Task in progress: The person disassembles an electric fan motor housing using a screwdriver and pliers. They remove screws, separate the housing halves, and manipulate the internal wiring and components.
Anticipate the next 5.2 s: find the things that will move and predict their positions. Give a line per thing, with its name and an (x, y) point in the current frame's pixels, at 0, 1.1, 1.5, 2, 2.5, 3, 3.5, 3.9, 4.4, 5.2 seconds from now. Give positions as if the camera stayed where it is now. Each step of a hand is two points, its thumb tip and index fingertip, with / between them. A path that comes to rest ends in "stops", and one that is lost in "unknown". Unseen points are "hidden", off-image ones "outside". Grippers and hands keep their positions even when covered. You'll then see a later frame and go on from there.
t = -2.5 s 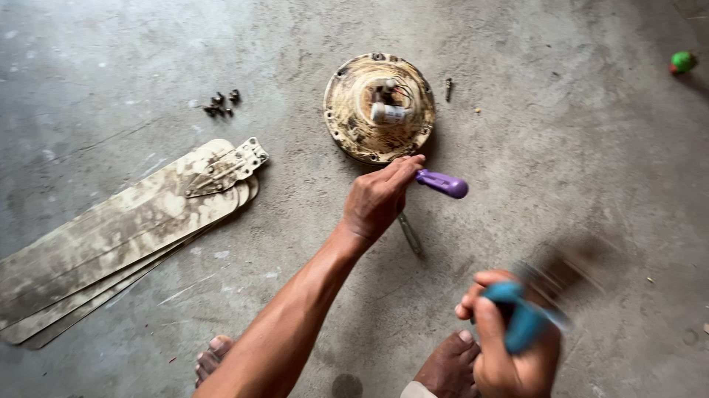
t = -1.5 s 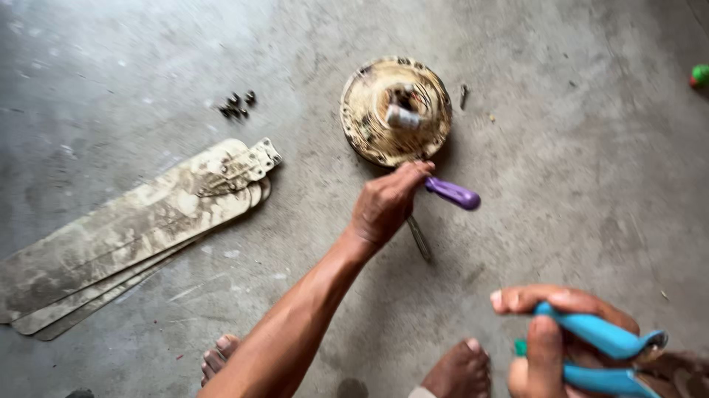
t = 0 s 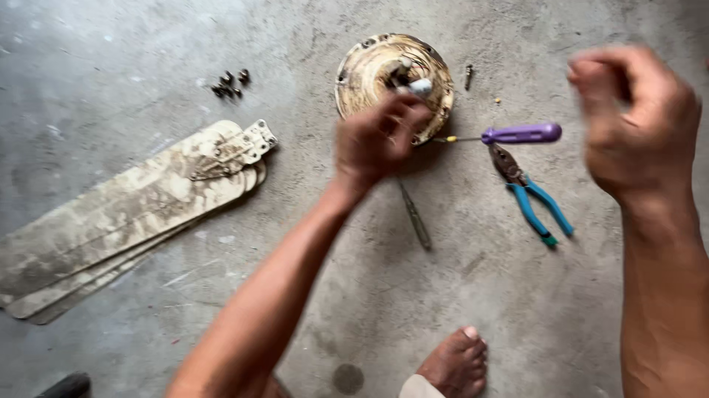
round cream fan motor housing: (395, 88) (407, 72) (405, 79) (397, 85) (400, 85) (402, 72) (397, 78) (393, 82) (393, 82) (399, 76)
purple-handled screwdriver: (494, 136) (484, 173) (472, 192) (459, 186) (488, 162) (483, 169) (463, 156) (458, 198) (434, 252) (472, 144)
left hand: (426, 109)/(421, 101) (431, 82)/(408, 30) (423, 73)/(409, 38) (416, 75)/(405, 44) (414, 69)/(396, 37) (394, 32)/(391, 28) unknown
right hand: (587, 71)/(583, 77) (477, 164)/(485, 169) (465, 184)/(466, 189) (458, 179)/(460, 192) (485, 164)/(501, 182) (479, 164)/(489, 187) (458, 156)/(459, 183) (454, 193)/(457, 216) (435, 249)/(422, 256) (473, 140)/(479, 148)

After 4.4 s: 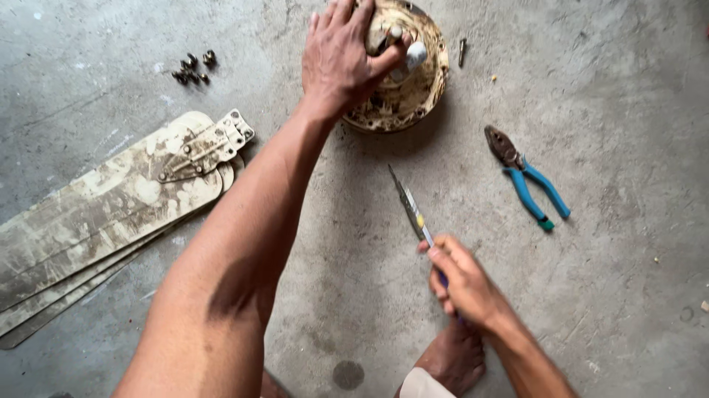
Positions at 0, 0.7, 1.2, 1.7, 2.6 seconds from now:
round cream fan motor housing: (383, 66) (389, 60) (394, 65) (396, 53) (385, 58)
purple-handled screwdriver: (431, 243) (470, 128) (465, 166) (454, 164) (463, 183)
left hand: (403, 43)/outside (408, 35)/(365, 2) (412, 33)/(367, 9) (388, 8)/(375, 5) (407, 26)/(357, 35)
right hand: (433, 246)/(420, 252) (474, 133)/(479, 137) (468, 177)/(466, 163) (454, 178)/(457, 155) (461, 188)/(458, 175)

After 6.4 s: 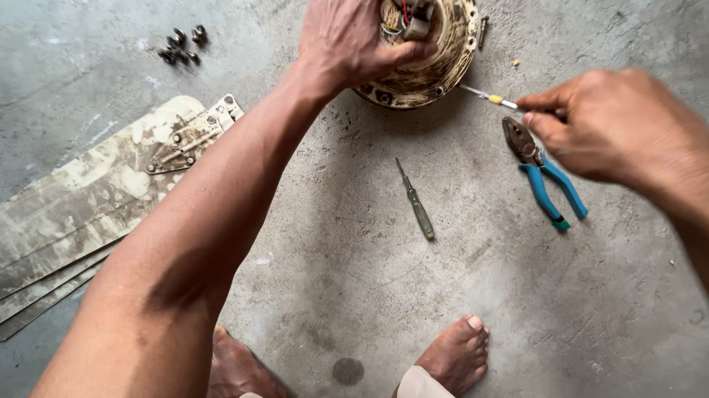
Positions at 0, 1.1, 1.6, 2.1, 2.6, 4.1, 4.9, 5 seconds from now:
round cream fan motor housing: hidden (419, 21) (418, 11) (415, 7) (413, 2) (423, 66) (405, 48) (404, 52)
purple-handled screwdriver: (516, 107) (492, 123) (498, 117) (497, 109) (481, 118) (531, 119) (503, 117) (496, 124)
right hand: (536, 122)/(540, 116) (523, 140)/(513, 135) (500, 145)/(502, 115) (492, 137)/(502, 100) (476, 141)/(487, 106) (581, 132)/(602, 150) (512, 151)/(506, 136) (502, 148)/(494, 125)

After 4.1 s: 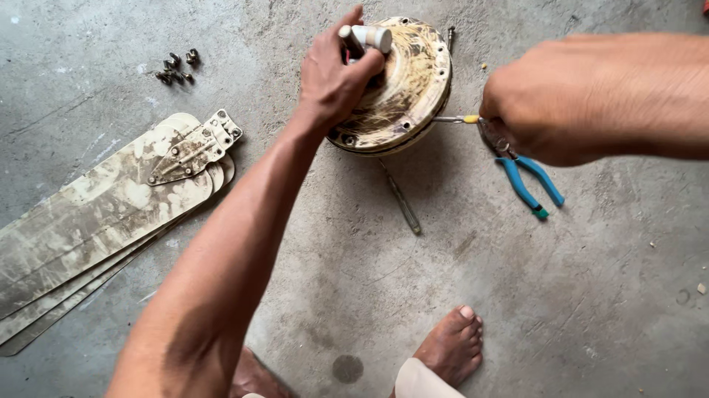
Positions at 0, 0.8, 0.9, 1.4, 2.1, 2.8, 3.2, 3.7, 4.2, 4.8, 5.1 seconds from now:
round cream fan motor housing: (390, 86) (371, 72) (371, 75) (366, 80) (382, 86) (414, 83) (376, 77) (340, 69) (337, 63) (324, 107) (321, 107)
purple-handled screwdriver: (480, 119) (453, 118) (448, 125) (427, 140) (472, 124) (535, 83) (506, 78) (409, 60) (412, 18) (392, 78) (420, 64)
left hand: (373, 56)/(348, 3) (332, 30)/(333, 54) (332, 31)/(333, 54) (334, 33)/(335, 50) (365, 44)/(355, 29) (384, 47)/(377, 32) (335, 49)/(338, 28) (300, 52)/(309, 40) (291, 106)/(233, 31) (374, 148)/(266, 31) (370, 189)/(268, 61)
right hand: (521, 126)/(542, 140) (463, 144)/(459, 135) (455, 143)/(448, 126) (427, 158)/(428, 132) (506, 136)/(512, 149) (543, 94)/(551, 81) (475, 80)/(490, 87) (362, 68)/(400, 51) (385, 93)/(407, 40) (373, 165)/(391, 98) (379, 124)/(415, 83)

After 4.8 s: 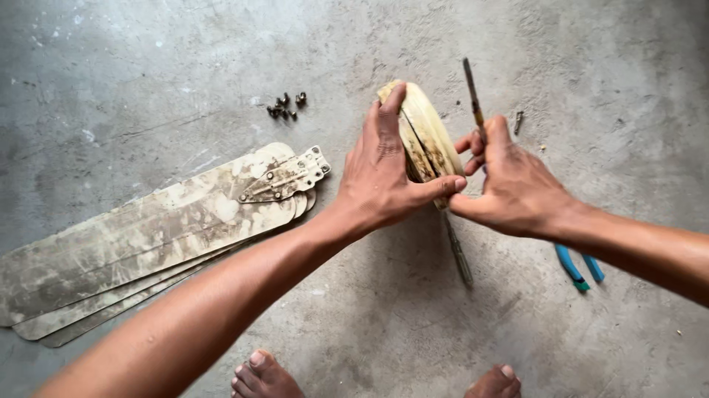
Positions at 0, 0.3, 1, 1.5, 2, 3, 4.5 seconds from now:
round cream fan motor housing: (421, 144) (419, 143) (438, 156) (443, 149) (450, 146) (438, 153) (447, 123)
purple-handled screwdriver: (482, 130) (505, 119) (485, 118) (483, 115) (485, 116) (485, 124) (520, 151)
left hand: (462, 184)/(394, 76) (447, 219)/(383, 99) (435, 207)/(420, 108) (438, 206)/(421, 105) (443, 207)/(427, 106) (424, 219)/(416, 116) (486, 139)/(440, 91)
right hand: (450, 199)/(476, 146) (466, 165)/(498, 138) (453, 160)/(484, 132) (461, 160)/(486, 130) (474, 165)/(488, 135) (463, 187)/(483, 150) (517, 140)/(516, 144)

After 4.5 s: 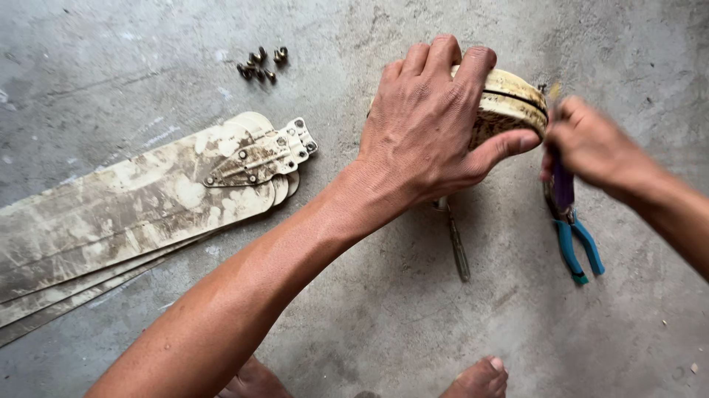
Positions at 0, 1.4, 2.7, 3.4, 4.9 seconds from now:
round cream fan motor housing: (482, 116) (429, 118) (424, 122) (421, 118) (428, 108)
purple-handled screwdriver: (558, 149) (527, 195) stops
blue-handled pliers: (569, 226) (569, 226) (685, 196) (618, 125) (668, 203)
left hand: (534, 144)/(478, 68) (369, 87)/(340, 114) (429, 203)/(412, 46) (439, 198)/(405, 48) (379, 109)/outside
right hand: (548, 127)/(545, 131) (493, 88)/(483, 94) (664, 153)/(618, 179) (618, 57)/(586, 91) (646, 165)/(665, 153)

